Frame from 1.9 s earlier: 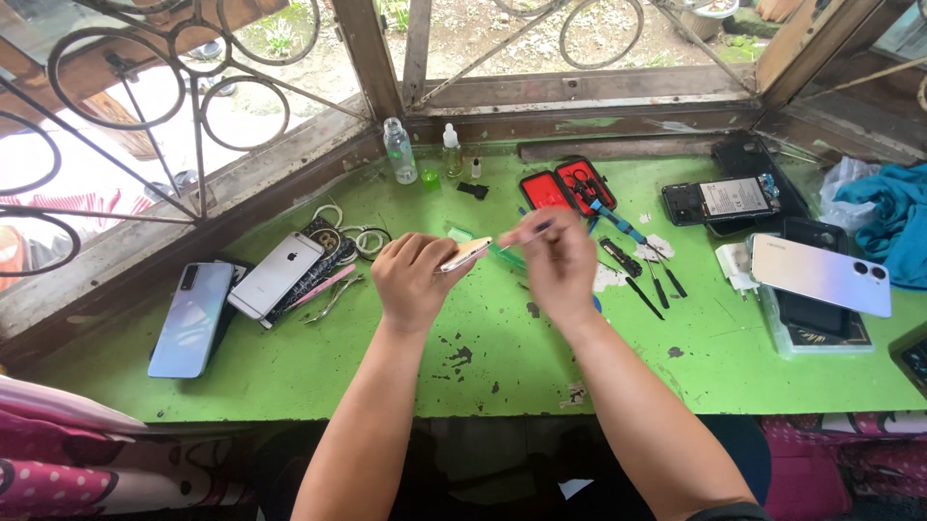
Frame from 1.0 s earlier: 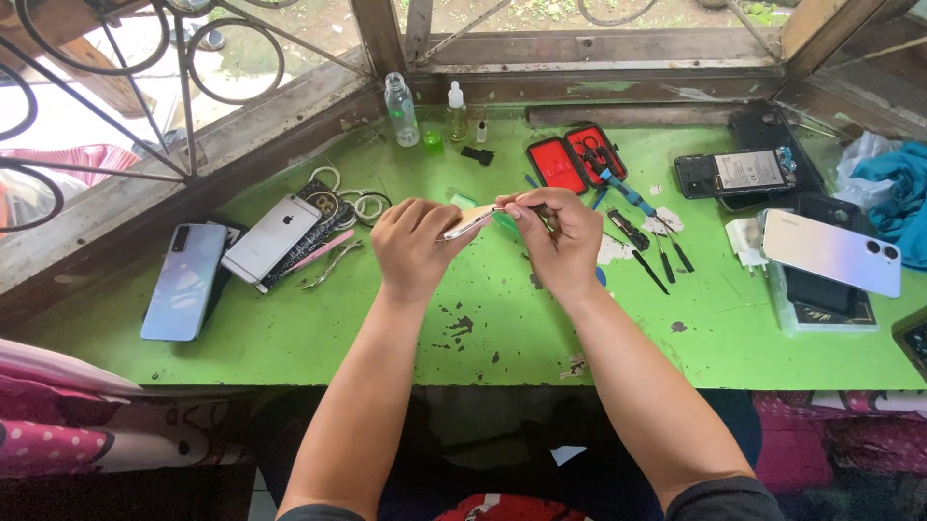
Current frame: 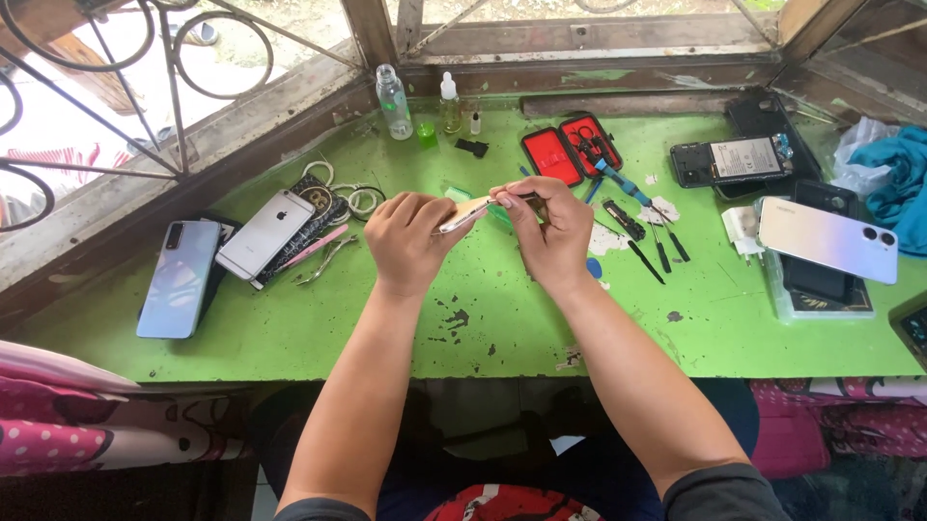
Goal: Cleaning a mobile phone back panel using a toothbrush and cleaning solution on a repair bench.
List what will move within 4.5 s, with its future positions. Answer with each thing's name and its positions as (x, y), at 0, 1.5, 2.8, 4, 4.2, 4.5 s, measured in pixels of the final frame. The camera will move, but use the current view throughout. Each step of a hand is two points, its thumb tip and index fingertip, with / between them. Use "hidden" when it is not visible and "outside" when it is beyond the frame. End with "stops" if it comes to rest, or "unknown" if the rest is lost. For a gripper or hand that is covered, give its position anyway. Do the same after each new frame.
small black-handled screwdriver: (523, 197) hidden (624, 262) stops
thin metal pick: hidden hidden (501, 176) (493, 201) stops
left hand: (476, 210)/(451, 208) (488, 232)/(456, 228) (472, 205)/(440, 212) (470, 202)/(449, 203) stops
right hand: (504, 195)/(508, 191) (624, 253)/(624, 246) (496, 185)/(505, 164) (486, 206)/(495, 194) (487, 207)/(493, 197) (480, 202)/(485, 192)

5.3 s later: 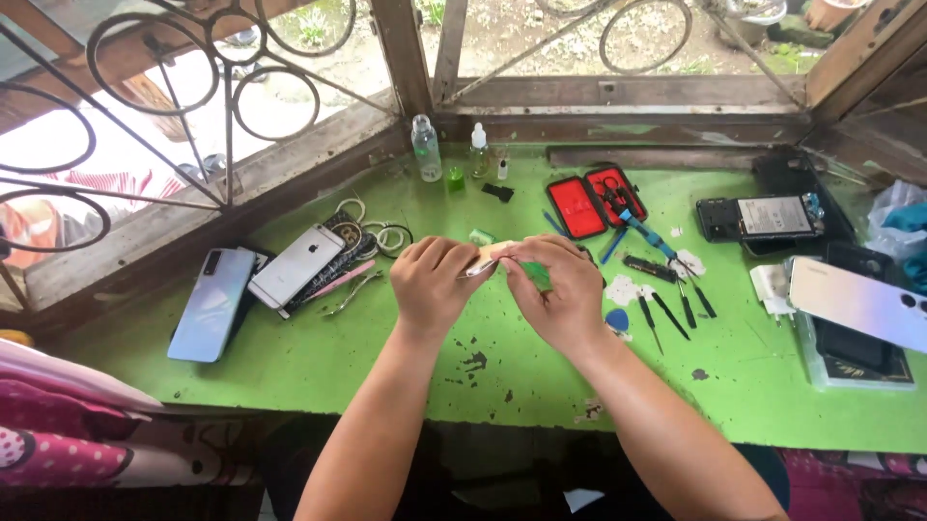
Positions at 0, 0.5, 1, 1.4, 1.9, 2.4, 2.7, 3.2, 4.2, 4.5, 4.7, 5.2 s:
right hand: (504, 261)/(505, 255) (519, 253)/(527, 246) (516, 256)/(524, 247) (520, 262)/(509, 256) (511, 261)/(512, 252) (509, 256)/(517, 247) (515, 260)/(509, 255) (516, 265)/(503, 262) (519, 260)/(510, 255) (523, 254)/(527, 238) (519, 255)/(523, 242) (515, 256)/(517, 246)

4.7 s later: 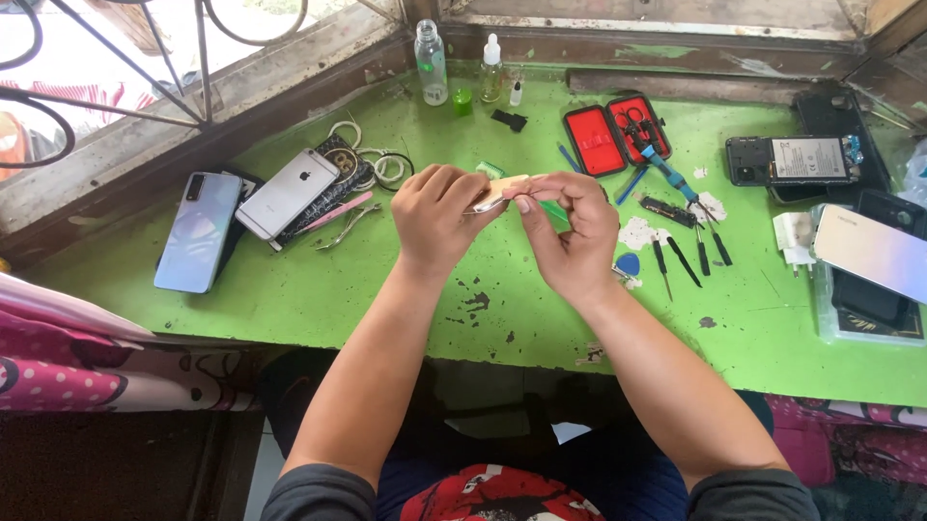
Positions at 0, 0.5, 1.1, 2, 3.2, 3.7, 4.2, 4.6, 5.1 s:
right hand: (527, 198)/(533, 182) (523, 199)/(526, 187) (521, 207)/(504, 204) (523, 210)/(505, 202) (518, 212)/(503, 208) (520, 207)/(507, 199) (515, 208)/(507, 198) (523, 209)/(511, 200) (514, 208)/(520, 194)

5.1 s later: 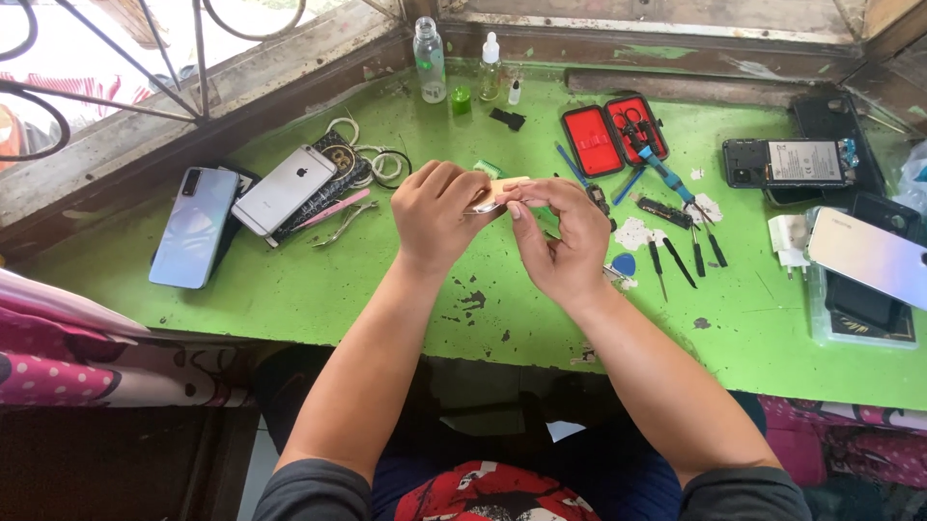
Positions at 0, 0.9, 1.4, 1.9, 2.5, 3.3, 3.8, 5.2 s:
gold iPhone with white front: (494, 194) (495, 199) (493, 196) (491, 197) (494, 198) (499, 194) (491, 199) (531, 249)
left hand: (503, 181)/(486, 188) (492, 182)/(481, 192) (491, 181)/(481, 190) (499, 185)/(483, 189) (496, 183)/(485, 189) (493, 179)/(484, 190) (496, 182)/(484, 191) (561, 248)/(523, 248)
right hand: (516, 205)/(522, 190) (511, 214)/(496, 212) (513, 212)/(499, 208) (520, 203)/(519, 195) (516, 208)/(519, 199) (509, 209)/(505, 199) (515, 210)/(504, 199) (741, 264)/(745, 250)

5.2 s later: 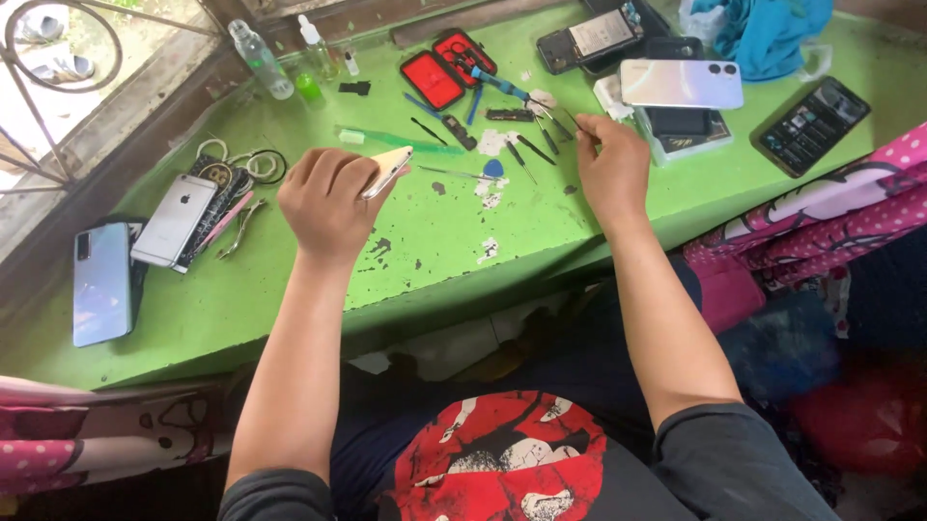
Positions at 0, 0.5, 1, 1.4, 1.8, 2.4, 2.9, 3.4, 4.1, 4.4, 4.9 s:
gold iPhone with white front: (381, 171) (401, 187) (400, 191) (421, 203) (413, 201) (397, 183) (394, 161) (372, 180) (364, 207) stops
left hand: (405, 161)/(372, 172) (421, 182)/(391, 184) (426, 194)/(393, 190) (442, 203)/(411, 199) (441, 216)/(401, 203) (409, 221)/(388, 154) (382, 172)/(287, 143) (361, 185)/(316, 162) (353, 225)/(314, 198) (379, 236)/(350, 184) (364, 231)/(337, 170)
right hand: (579, 133)/(576, 121) (584, 136)/(579, 128) (583, 136)/(585, 125) (448, 211)/(436, 200) (451, 206)/(434, 201) (441, 176)/(439, 152) (450, 183)/(445, 187) (423, 210)/(421, 178) (393, 241)/(404, 185) (396, 241)/(408, 187) (404, 234)/(398, 172)

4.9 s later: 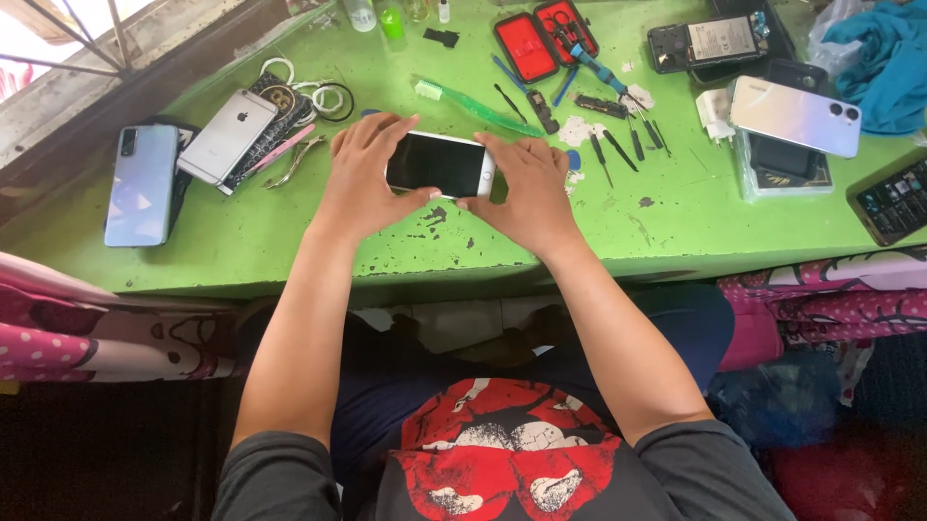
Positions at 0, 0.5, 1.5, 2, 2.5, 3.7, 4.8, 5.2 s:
gold iPhone with white front: (435, 165) (425, 117) (456, 136) (425, 131) (436, 136) (417, 144) (423, 138) (390, 145)
blue cleaning cloth: (882, 64) (882, 64) (568, 133) (385, 173) (449, 216) (449, 176) (458, 163) (448, 159)
left hand: (428, 193)/(418, 122) (480, 132)/(445, 119) (470, 146)/(480, 114) (422, 143)/(440, 98) (420, 164)/(431, 114) (401, 163)/(455, 125) (407, 173)/(452, 146) (375, 158)/(426, 147)
right hand: (468, 205)/(478, 138) (479, 181)/(486, 173) (700, 33)/outside (447, 160)/(444, 98) (477, 220)/(439, 182) (426, 205)/(408, 168) (426, 191)/(404, 158) (411, 207)/(400, 180)

